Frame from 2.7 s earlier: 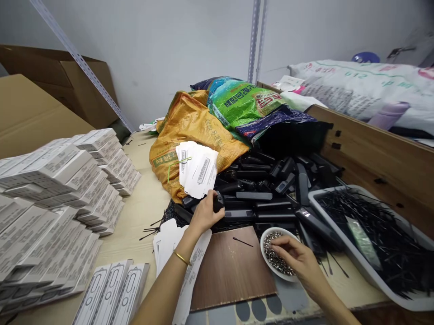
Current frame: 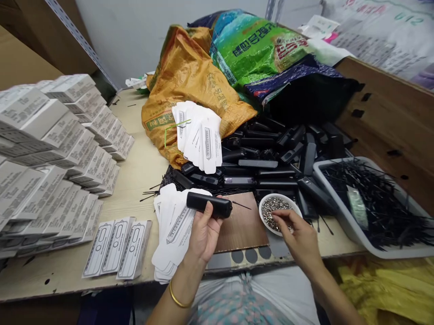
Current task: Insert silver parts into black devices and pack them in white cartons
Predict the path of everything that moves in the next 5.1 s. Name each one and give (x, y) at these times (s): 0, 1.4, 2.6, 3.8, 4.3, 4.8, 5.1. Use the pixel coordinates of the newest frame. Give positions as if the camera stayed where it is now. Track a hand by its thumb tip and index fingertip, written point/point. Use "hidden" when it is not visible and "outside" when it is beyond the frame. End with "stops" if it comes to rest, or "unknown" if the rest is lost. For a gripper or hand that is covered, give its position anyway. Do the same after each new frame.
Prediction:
black device: (209, 205) (225, 212) (238, 223) (237, 224) hidden hidden hidden
white printed carton: (175, 230) (175, 230) (175, 230) (197, 244) (236, 249) (225, 258) (221, 260)
left hand: (213, 202)/(212, 196) (225, 206)/(224, 202) (241, 225)/(235, 209) (210, 232)/(225, 229) (242, 224)/(232, 212) (242, 228)/(222, 204) (241, 227)/(215, 195)
right hand: (273, 218)/(269, 216) (272, 217)/(272, 218) (272, 219)/(269, 215) (227, 204)/(234, 208) (235, 203)/(234, 215) (233, 205)/(234, 209) (237, 207)/(229, 212)

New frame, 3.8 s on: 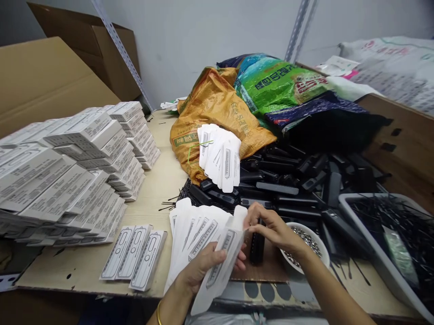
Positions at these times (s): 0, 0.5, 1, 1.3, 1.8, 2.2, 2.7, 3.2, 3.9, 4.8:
black device: (257, 246) hidden hidden hidden (258, 248) (274, 220) (236, 230) (246, 234) hidden hidden
white printed carton: (220, 259) (257, 272) (246, 280) (242, 280) (233, 244) (222, 233) (236, 233) (247, 236) (245, 234) (157, 257)
thin black stick: (262, 229) (262, 229) (262, 229) (262, 229) (262, 229) (262, 229) (262, 229) (288, 206) hidden hidden
left hand: (231, 249)/(244, 249) (262, 247)/(251, 232) (261, 252)/(241, 222) (261, 250)/(234, 212) (251, 257)/(240, 228) (232, 239)/(221, 221) (240, 244)/(230, 214) (258, 249)/(235, 212) (260, 242)/(240, 217) (167, 248)/(156, 242)
right hand: (247, 223)/(254, 229) (255, 223)/(252, 236) (254, 225)/(254, 230) (257, 229)/(248, 232) (257, 233)/(247, 224) (274, 225)/(274, 210) (259, 214)/(255, 215) (272, 215)/(279, 203) (253, 238)/(247, 234) (267, 240)/(263, 232)

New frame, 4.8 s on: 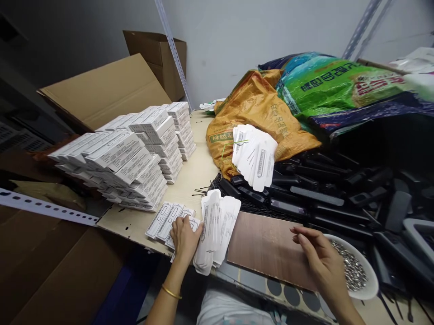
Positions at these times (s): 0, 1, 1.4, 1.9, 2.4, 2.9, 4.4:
black device: hidden hidden hidden (256, 191) (256, 191) (256, 192) (265, 221)
small silver part: hidden hidden hidden hidden hidden (335, 237) (288, 239)
left hand: (198, 224)/(190, 217) (219, 216)/(206, 200) (219, 215)/(207, 195) (225, 201)/(212, 188) (245, 196)/(252, 187) (249, 195)/(261, 192) (255, 212)/(258, 207)
right hand: (299, 237)/(294, 231) (222, 237)/(233, 216) (242, 233)/(239, 217) (323, 250)/(320, 253) (331, 249)/(326, 249) (345, 241)/(338, 238) (295, 242)/(291, 242)

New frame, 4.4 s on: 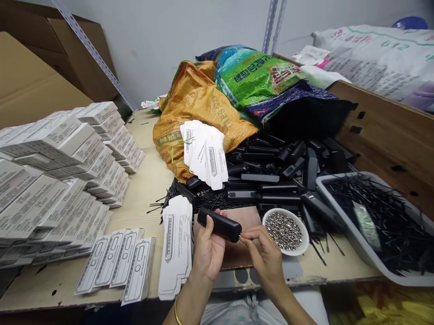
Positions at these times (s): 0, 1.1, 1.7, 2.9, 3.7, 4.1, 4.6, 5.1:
black device: (220, 225) (218, 224) (216, 231) (230, 235) hidden hidden hidden (278, 194)
white printed carton: (175, 246) (175, 246) (175, 246) (192, 268) (226, 265) (222, 269) (219, 253) (223, 227)
left hand: (210, 218)/(212, 211) (210, 215)/(209, 209) (226, 232)/(218, 217) (192, 243)/(218, 244) (225, 236)/(218, 218) (231, 239)/(208, 212) (235, 253)/(218, 217) (230, 239)/(220, 211)
right hand: (247, 237)/(243, 240) (243, 233)/(241, 237) (256, 230)/(253, 228) (209, 217)/(219, 217) (227, 222)/(227, 219) (224, 218)/(222, 224) (237, 208)/(232, 204) (277, 195)/(289, 174)

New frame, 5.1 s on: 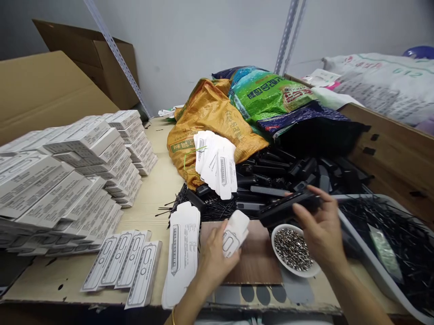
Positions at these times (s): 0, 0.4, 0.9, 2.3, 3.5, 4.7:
black device: (290, 208) (226, 234) hidden hidden hidden hidden
white printed carton: (233, 237) (225, 236) (242, 234) (237, 241) (130, 261) (130, 260)
left hand: (238, 250)/(229, 220) (233, 244)/(218, 219) (245, 248)/(237, 215) (250, 245)/(231, 219) (147, 267)/(151, 247) (243, 200)/(247, 194)
right hand: (289, 209)/(301, 189) (234, 199)/(234, 202) (266, 221)/(263, 231) (245, 239)/(236, 232) (255, 238)/(252, 235) (291, 234)/(289, 234)

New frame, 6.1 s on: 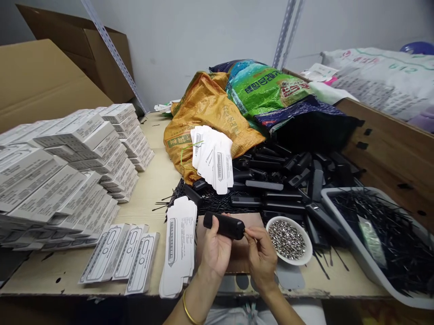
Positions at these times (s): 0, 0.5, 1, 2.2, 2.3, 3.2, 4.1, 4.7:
black device: (224, 226) (236, 227) hidden (225, 238) (225, 238) hidden (226, 232) (255, 232)
white printed carton: (178, 245) (178, 245) (178, 245) (202, 260) (206, 259) (223, 266) (198, 223) (243, 244)
left hand: (216, 217)/(220, 214) (242, 233)/(234, 225) unknown
right hand: (249, 236)/(245, 235) (268, 236)/(273, 227) (239, 224)/(238, 224) (215, 213)/(223, 212) (219, 212)/(224, 210) (224, 220)/(222, 216) (222, 226)/(222, 219) (263, 222)/(256, 215)

